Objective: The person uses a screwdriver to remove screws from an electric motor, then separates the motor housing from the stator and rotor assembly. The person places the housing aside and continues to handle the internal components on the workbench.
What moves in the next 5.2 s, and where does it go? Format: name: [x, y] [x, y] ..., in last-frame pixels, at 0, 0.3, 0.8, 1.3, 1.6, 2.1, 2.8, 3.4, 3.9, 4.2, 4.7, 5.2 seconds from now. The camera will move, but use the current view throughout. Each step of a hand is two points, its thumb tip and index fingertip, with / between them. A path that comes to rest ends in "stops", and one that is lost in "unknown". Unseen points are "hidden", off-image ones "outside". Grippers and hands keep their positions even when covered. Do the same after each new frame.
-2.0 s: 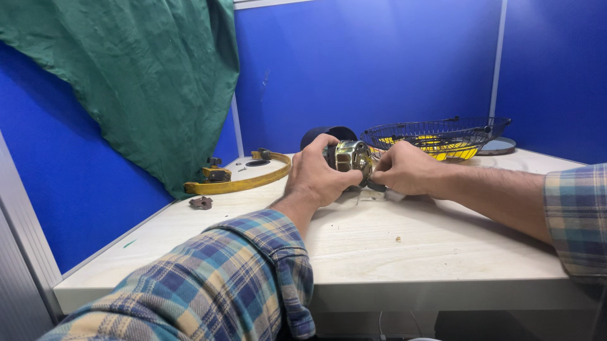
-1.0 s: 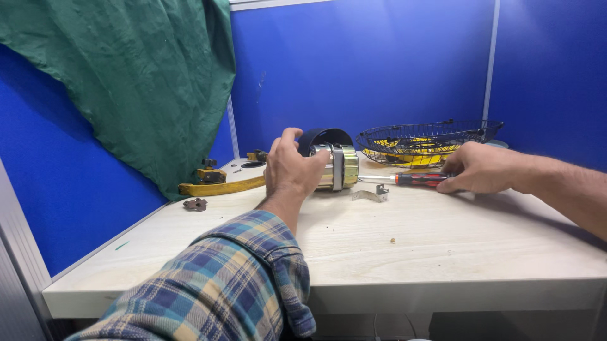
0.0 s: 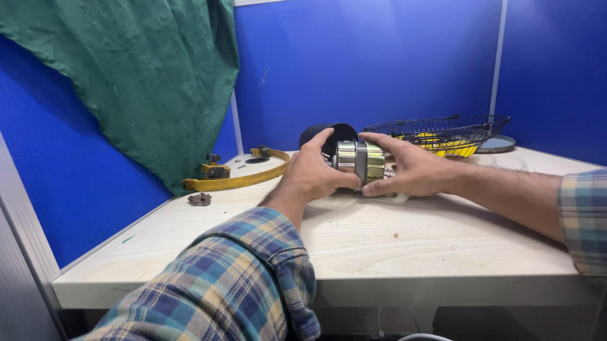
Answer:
silvery metal motor end cap: [344, 162] [343, 165] [336, 163] [336, 164] [337, 161] [300, 171] [252, 185] stops
golden metal motor end cap: [375, 164] [377, 168] [377, 168] [379, 162] [382, 159] [393, 156] [392, 150] [416, 133] [384, 161] [380, 171] [380, 179] [380, 179]
copper-wound stator: [360, 164] [364, 168] [362, 168] [362, 163] [364, 163] [376, 160] [372, 150] [341, 157] [333, 146] [324, 142] [377, 152] [382, 143]
left hand: [352, 186]/[330, 136] [349, 190]/[339, 142] [346, 184]/[329, 143] [356, 197]/[350, 142] [354, 197]/[347, 141] [303, 183]/[291, 141] [343, 165]/[348, 154] [314, 170]/[317, 161] [307, 163]/[317, 156] [305, 159]/[314, 157] [351, 173]/[363, 167] [351, 160]/[362, 157]
right hand: [365, 193]/[358, 135] [369, 193]/[362, 140] [373, 192]/[365, 140] [376, 193]/[364, 138] [378, 193]/[368, 137] [391, 187]/[384, 136] [387, 178]/[380, 124] [414, 138]/[420, 110] [396, 164]/[390, 132] [399, 171]/[393, 158] [381, 184]/[378, 123] [387, 172]/[385, 132]

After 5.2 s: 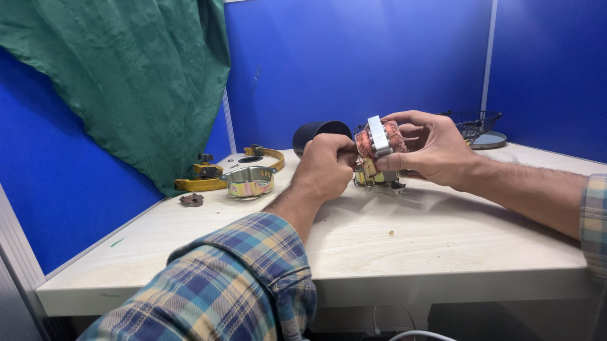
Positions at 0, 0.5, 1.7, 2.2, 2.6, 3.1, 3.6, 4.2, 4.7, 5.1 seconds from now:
silvery metal motor end cap: [249, 182] [249, 182] [249, 182] [249, 182] [230, 180] stops
copper-wound stator: [379, 138] [387, 140] [366, 155] [319, 152] hidden hidden hidden [289, 163] stops
rotor with steel shaft: hidden [381, 152] [382, 144] [401, 137] [383, 158] [378, 160] [384, 161] hidden hidden hidden
black plastic motor cover: [322, 142] [322, 142] [322, 142] [322, 142] [322, 142] [329, 149] [349, 103] [389, 106] [357, 153] [351, 156]
left hand: [349, 156]/[359, 152] [342, 149]/[341, 164] [369, 142]/[359, 149] [337, 167]/[311, 154] [303, 156]/[290, 133] [338, 133]/[323, 130] [304, 92]/[309, 94] [333, 118]/[354, 112] [383, 142]/[377, 138] [383, 146]/[380, 147]
right hand: [385, 167]/[382, 127] [393, 164]/[389, 123] [393, 135]/[382, 136] [414, 128]/[409, 126] [390, 156]/[391, 157] [386, 153]/[388, 155] [402, 122]/[400, 117] [434, 110]/[417, 117] [402, 127]/[399, 148] [396, 138]/[390, 155]

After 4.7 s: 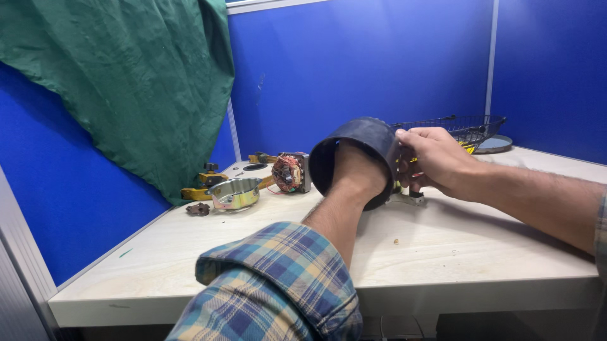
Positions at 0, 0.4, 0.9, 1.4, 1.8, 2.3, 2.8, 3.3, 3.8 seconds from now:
black plastic motor cover: [355, 162] [349, 164] [351, 164] [346, 163] [343, 161] [339, 155] [353, 173] [349, 173] [346, 176]
left hand: [382, 149]/[376, 145] [382, 153]/[379, 153] [384, 156]/[380, 157] [380, 158]/[375, 160] [372, 162]/[364, 161] [369, 147]/[358, 145] [378, 154]/[381, 163] [373, 170]/[369, 174] [387, 167]/[379, 180]
right hand: [400, 133]/[398, 154] [395, 144]/[389, 161] [398, 150]/[391, 159] [393, 158]/[387, 164] [390, 161]/[387, 166] [390, 148]/[385, 157] [392, 159]/[390, 165] [392, 159]/[387, 167] [389, 166]/[385, 173]

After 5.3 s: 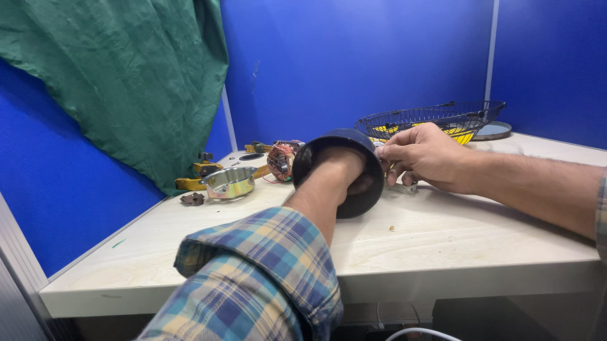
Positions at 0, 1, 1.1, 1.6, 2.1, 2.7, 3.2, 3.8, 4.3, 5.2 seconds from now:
black plastic motor cover: [339, 172] [341, 158] stops
left hand: [368, 149]/[371, 163] [376, 145]/[370, 153] [376, 144]/[373, 152] [372, 142]/[373, 151] [370, 153]/[364, 161] [369, 153]/[364, 161] [370, 153]/[365, 163] [372, 150]/[366, 159] [371, 152]/[366, 161] [372, 147]/[363, 154]
right hand: [378, 152]/[377, 163] [388, 143]/[386, 152] [387, 146]/[386, 154] [386, 146]/[386, 151] [386, 145]/[383, 150] [387, 144]/[381, 150] [386, 150]/[382, 148] [387, 140]/[381, 157] [385, 144]/[383, 153] [387, 138]/[385, 148]

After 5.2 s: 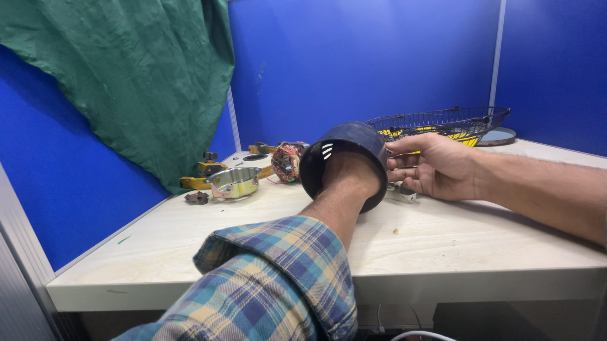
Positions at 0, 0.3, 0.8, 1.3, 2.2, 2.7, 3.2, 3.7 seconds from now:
black plastic motor cover: [344, 166] [343, 168] [343, 173] [319, 174] [341, 125] [337, 132] [335, 135] [334, 136]
left hand: [374, 152]/[365, 159] [377, 153]/[369, 160] [365, 150]/[357, 154] [361, 150]/[359, 158] [381, 107]/[369, 104] [364, 141]/[352, 125] [354, 146]/[339, 133] [344, 151]/[343, 140]
right hand: [389, 144]/[387, 154] [388, 146]/[384, 156] [403, 121]/[398, 125] [368, 162]/[363, 161] [391, 154]/[391, 154] [389, 155]/[392, 155] [387, 156]/[388, 156] [392, 153]/[389, 154]

